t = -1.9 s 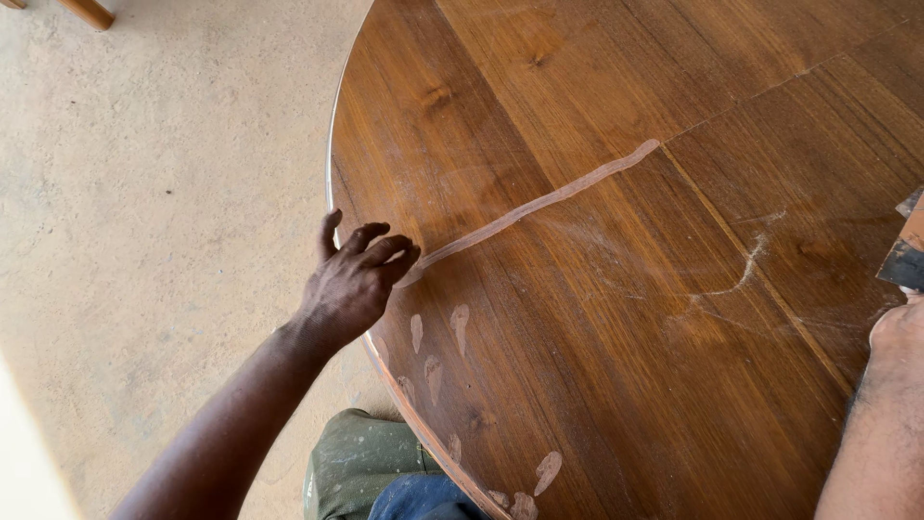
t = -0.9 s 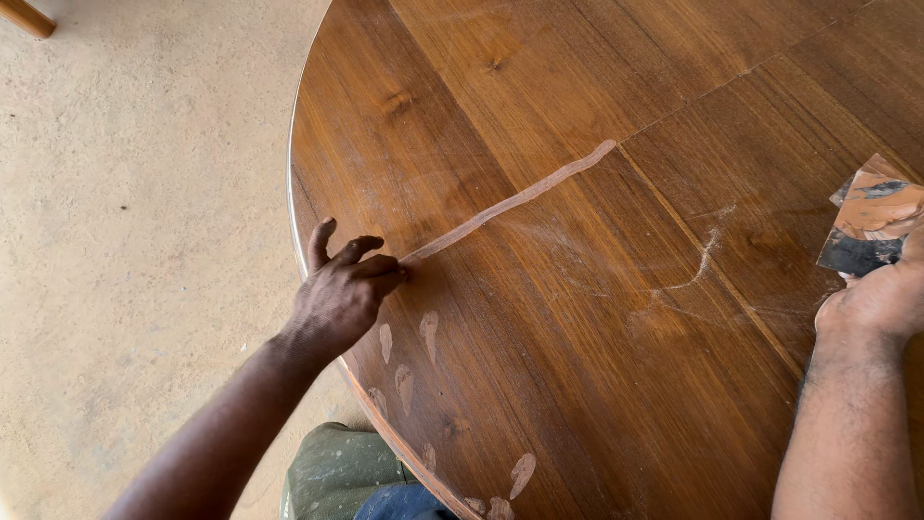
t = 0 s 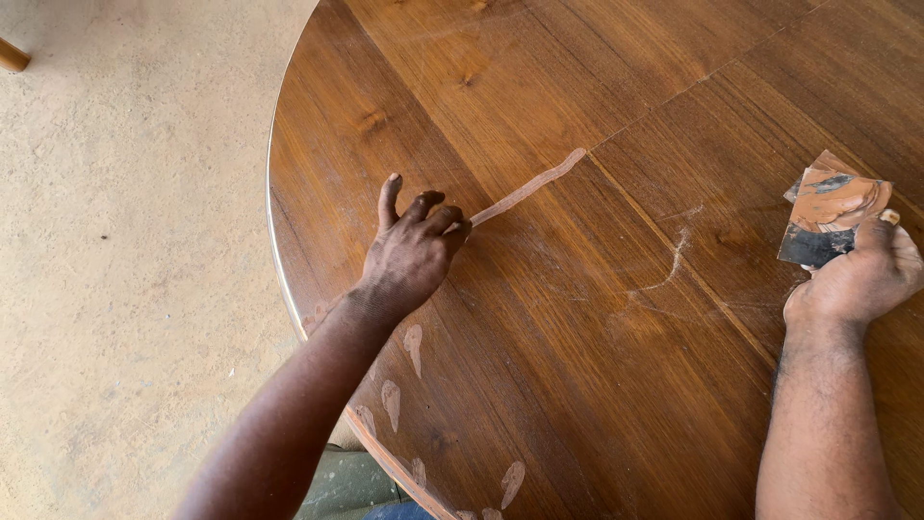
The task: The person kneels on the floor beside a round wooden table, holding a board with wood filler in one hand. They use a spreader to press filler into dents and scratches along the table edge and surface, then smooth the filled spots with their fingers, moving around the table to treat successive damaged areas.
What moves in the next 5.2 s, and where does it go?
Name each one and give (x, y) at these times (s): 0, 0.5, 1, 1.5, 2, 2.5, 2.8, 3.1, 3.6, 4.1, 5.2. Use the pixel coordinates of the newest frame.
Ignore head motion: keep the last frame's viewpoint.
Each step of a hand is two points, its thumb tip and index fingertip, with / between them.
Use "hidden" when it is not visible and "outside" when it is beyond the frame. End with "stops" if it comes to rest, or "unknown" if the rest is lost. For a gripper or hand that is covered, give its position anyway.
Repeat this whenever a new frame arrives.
metal scraper plates with wood filler: (830, 211) (828, 213) (825, 216) (824, 219) (820, 221) (813, 227) (817, 227) (814, 227) (813, 227) (813, 229) (802, 231)
left hand: (446, 243)/(468, 229) (422, 212)/(444, 202) (428, 214)/(446, 208) (425, 205)/(451, 203) (478, 200)/(511, 190) (498, 196)/(526, 188) (511, 192)/(542, 184) (489, 186)/(523, 184) (478, 194)/(516, 192) (475, 215)/(515, 195) (554, 177)/(576, 161)
right hand: (882, 217)/(857, 200) (882, 215)/(852, 206) (880, 215)/(849, 208) (879, 213)/(849, 209) (875, 218)/(844, 215) (872, 224)/(840, 219) (878, 224)/(841, 217) (878, 223)/(842, 216) (875, 220)/(838, 214) (877, 223)/(841, 216) (865, 229)/(827, 224)

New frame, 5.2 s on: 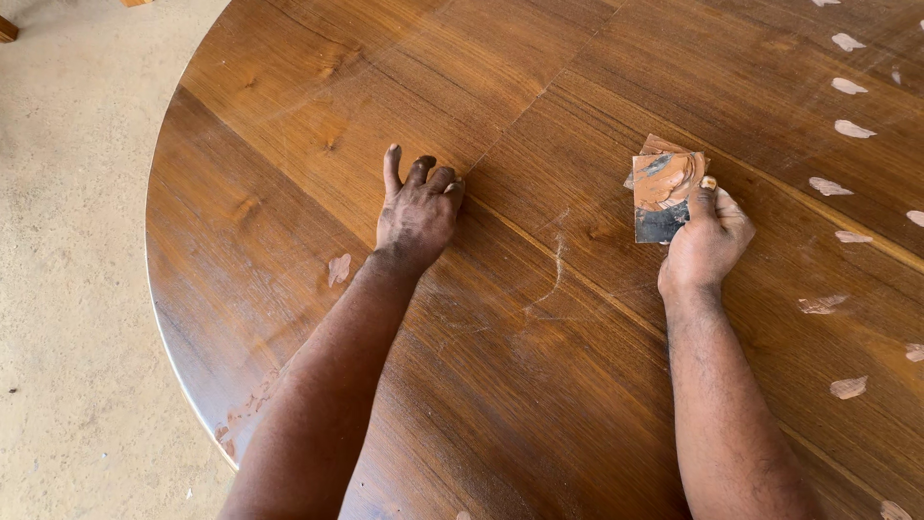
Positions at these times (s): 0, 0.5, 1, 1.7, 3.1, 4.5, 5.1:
left hand: (444, 199)/(461, 179) (435, 202)/(454, 202) (438, 194)/(436, 204) (391, 237)/(425, 226) (470, 272)/(505, 253) (455, 293)/(499, 278) (544, 389)/(582, 346)

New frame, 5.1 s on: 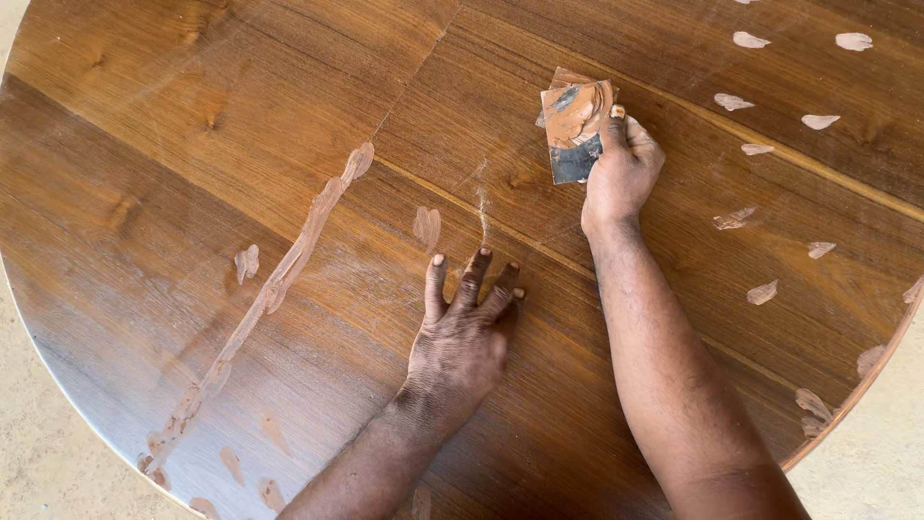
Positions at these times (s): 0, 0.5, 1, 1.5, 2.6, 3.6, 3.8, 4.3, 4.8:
metal scraper plates with wood filler: (576, 127) (573, 130) (572, 129) (570, 130) (555, 136) (569, 135) (562, 135) stops
left hand: (493, 340)/(524, 291) (491, 341)/(525, 303) (529, 337)/(516, 297) (540, 347)/(531, 301) (502, 418)/(482, 353) (483, 322)/(500, 280) (490, 287)/(524, 251) (488, 279)/(524, 254) (473, 286)/(526, 256)
right hand: (617, 109)/(591, 114) (614, 115)/(591, 118) (614, 112)/(589, 117) (614, 116)/(591, 114) (595, 117)/(573, 133) (616, 121)/(591, 121) (605, 125)/(582, 126) stops

